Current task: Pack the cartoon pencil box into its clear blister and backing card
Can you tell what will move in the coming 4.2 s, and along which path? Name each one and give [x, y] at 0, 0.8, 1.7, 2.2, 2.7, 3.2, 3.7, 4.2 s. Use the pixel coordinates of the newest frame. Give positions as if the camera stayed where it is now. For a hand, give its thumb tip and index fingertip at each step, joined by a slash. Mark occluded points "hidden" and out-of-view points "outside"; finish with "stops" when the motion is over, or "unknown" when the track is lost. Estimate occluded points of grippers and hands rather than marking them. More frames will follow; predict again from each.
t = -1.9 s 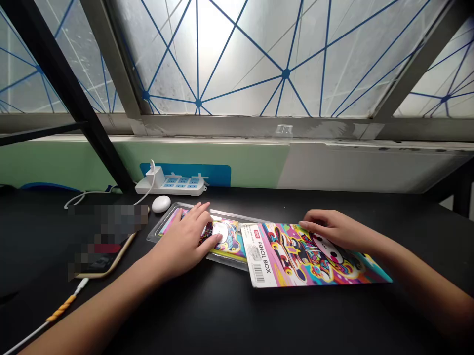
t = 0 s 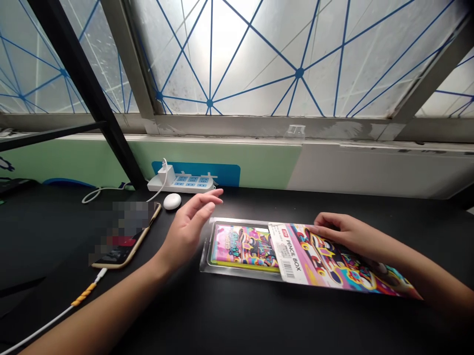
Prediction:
cartoon pencil box: [259, 248] hidden hidden [260, 212] [251, 235] [259, 237] [266, 233] hidden
clear plastic blister tray: [259, 251] hidden hidden [264, 212] [253, 238] [264, 240] [269, 233] hidden
colorful cartoon backing card: [337, 258] [270, 249] [275, 258] [267, 233] [256, 254] [265, 252] [266, 212] [262, 232]
left hand: [214, 204]/[223, 205] [194, 203]/[219, 202] [215, 214]/[213, 198] [207, 196]/[217, 203] [232, 241]/[232, 221] [232, 255]/[241, 220] [228, 225]/[223, 190] [227, 245]/[230, 235]
right hand: [309, 232]/[315, 236] [225, 239]/[230, 219] [291, 238]/[290, 232] [303, 228]/[311, 223] [288, 258]/[286, 264] [290, 248]/[286, 220] [301, 246]/[301, 212] [287, 253]/[277, 241]

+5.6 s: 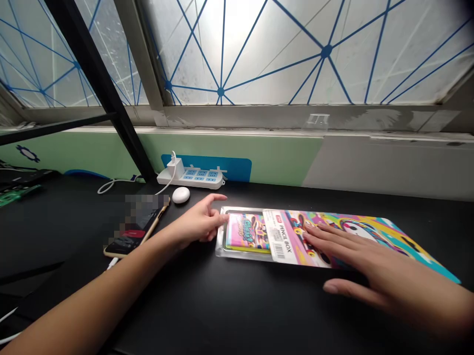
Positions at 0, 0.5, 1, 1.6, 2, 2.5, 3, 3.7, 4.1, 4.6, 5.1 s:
cartoon pencil box: [259, 233] [241, 220] [238, 218] [250, 210] [257, 216] [257, 217] [258, 219] [258, 217] [257, 217] [259, 217] [266, 276]
clear plastic blister tray: [258, 235] [245, 222] [241, 222] [256, 216] [264, 220] [266, 220] [268, 221] [263, 220] [259, 222] [258, 218] [258, 218]
colorful cartoon backing card: [352, 243] [341, 243] [378, 247] [304, 336] [274, 275] [261, 244] stops
left hand: [234, 215]/[228, 200] [212, 202]/[217, 191] [238, 226]/[240, 204] [250, 215]/[248, 200] [256, 221]/[257, 206] [258, 222]/[259, 208] [259, 237]/[259, 210] [257, 223]/[258, 205] [257, 223]/[256, 202] [227, 215]/[232, 195] [195, 286]/[223, 269]
right hand: [320, 279]/[299, 236] [294, 264]/[283, 230] [339, 246]/[299, 230] [224, 344]/[218, 301] [218, 305]/[214, 274] [214, 300]/[215, 274] [219, 290]/[217, 270] [268, 216]/[270, 218] [281, 226]/[279, 210] [288, 221]/[290, 209] [350, 321]/[319, 306]

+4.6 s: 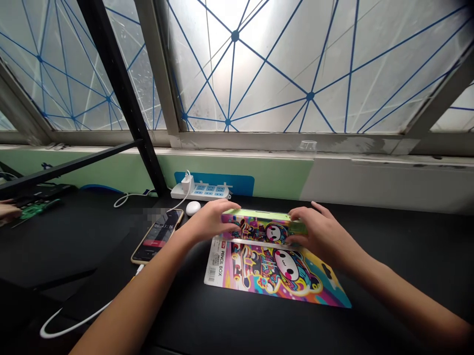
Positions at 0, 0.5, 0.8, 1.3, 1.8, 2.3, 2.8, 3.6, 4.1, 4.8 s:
cartoon pencil box: [264, 228] [273, 277] [279, 279] [286, 291] [290, 291] [289, 281] [278, 272] [276, 270] [276, 274] [280, 280]
left hand: [238, 226]/[241, 209] [215, 286]/[238, 271] [224, 304]/[237, 263] [226, 303]/[224, 242] [228, 297]/[227, 250] [230, 286]/[232, 269] [230, 286]/[232, 266] [224, 284]/[221, 239] [215, 268]/[228, 254] [216, 270]/[222, 249]
right hand: [289, 232]/[290, 221] [342, 314]/[316, 300] [321, 316]/[311, 274] [326, 271]/[321, 267] [372, 321]/[334, 274] [339, 296]/[323, 281] [330, 279]/[332, 279] [269, 255]/[265, 253] [287, 283]/[282, 279] [345, 319]/[322, 258]

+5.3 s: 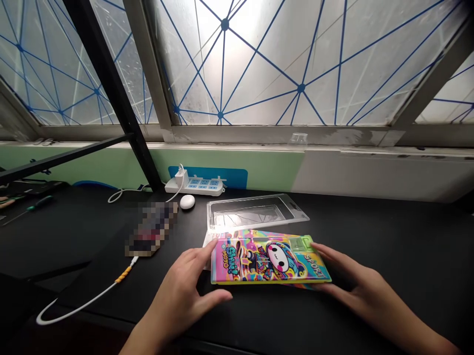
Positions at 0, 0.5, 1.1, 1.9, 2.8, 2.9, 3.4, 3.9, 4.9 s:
cartoon pencil box: [268, 260] [254, 206] [254, 213] [236, 216] [234, 227] [235, 227] [235, 226] [240, 227] [261, 239]
clear plastic blister tray: [255, 212] [255, 212] [255, 212] [243, 213] [243, 226] [244, 225] [246, 224] [252, 226] [262, 232]
colorful cartoon backing card: [261, 235] [261, 235] [261, 235] [267, 260] [326, 239] [326, 239] [334, 236] [332, 238] [323, 243]
left hand: [227, 288]/[218, 238] [229, 217]/[224, 199] [246, 223]/[240, 200] [238, 216]/[233, 205] [241, 222]/[236, 217] [241, 222]/[236, 216] [242, 223]/[236, 216] [247, 222]/[242, 215] [208, 188]/[222, 192]
right hand: [320, 280]/[314, 244] [287, 213]/[285, 197] [281, 240]/[273, 225] [266, 277]/[259, 249] [307, 218]/[313, 225] [300, 219]/[303, 224] [305, 219]/[312, 224] [300, 219]/[310, 226] [301, 231]/[297, 217]

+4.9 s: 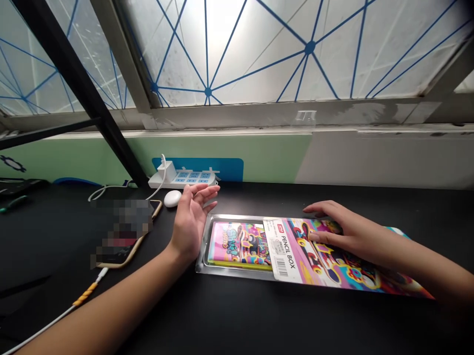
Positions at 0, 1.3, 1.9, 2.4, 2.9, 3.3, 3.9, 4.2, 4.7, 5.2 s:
cartoon pencil box: [256, 247] hidden [271, 225] [263, 242] [270, 246] [276, 237] hidden hidden hidden hidden
clear plastic blister tray: [254, 248] hidden [274, 228] [267, 245] [275, 249] [281, 237] hidden hidden hidden hidden
colorful cartoon backing card: [341, 254] [289, 253] [274, 214] [269, 266] [278, 269] [282, 210] [267, 238] [270, 239] [267, 238] [286, 235]
left hand: [187, 183]/[207, 187] [219, 215]/[220, 200] [207, 193]/[218, 212] [240, 262]/[244, 216] [238, 259]/[251, 222] [252, 255]/[260, 208] [238, 255]/[243, 238] [254, 269]/[256, 232] [213, 200]/[213, 197] [221, 201]/[219, 205]
right hand: [307, 232]/[301, 214] [307, 224]/[310, 234] [325, 241]/[351, 243] [328, 274]/[302, 257] [302, 257]/[296, 222] [310, 252]/[317, 214] [303, 256]/[291, 242] [286, 267]/[273, 238] [270, 271]/[267, 239] [244, 253]/[234, 221]

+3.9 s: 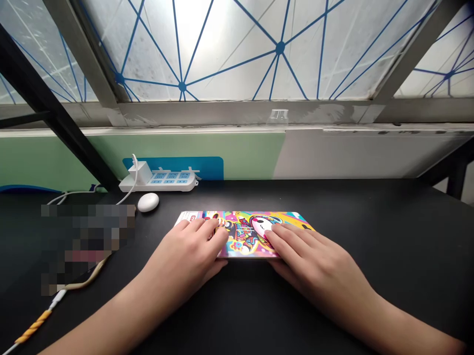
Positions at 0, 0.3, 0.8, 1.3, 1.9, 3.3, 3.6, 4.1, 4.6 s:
cartoon pencil box: hidden hidden hidden hidden hidden [223, 225] [210, 220] [215, 213] [226, 222]
clear plastic blister tray: hidden hidden hidden hidden [196, 225] [228, 225] [216, 220] [223, 213] [232, 223]
colorful cartoon backing card: [246, 235] [250, 234] [249, 232] [267, 228] [271, 224] [335, 228] [335, 222] [311, 300] [246, 281]
left hand: [219, 255]/[224, 237] [234, 267]/[235, 230] [192, 200]/[193, 197] [200, 201]/[199, 205] [198, 198]/[197, 199] [230, 238]/[229, 209] [211, 226]/[218, 205] [216, 217]/[221, 203] [226, 228]/[237, 219]
right hand: [279, 249]/[269, 236] [265, 261]/[252, 233] [250, 267]/[247, 235] [225, 252]/[215, 221] [243, 258]/[229, 218] [299, 236]/[267, 223] [308, 226]/[271, 214] [248, 330]/[217, 299] [176, 337]/[174, 279]

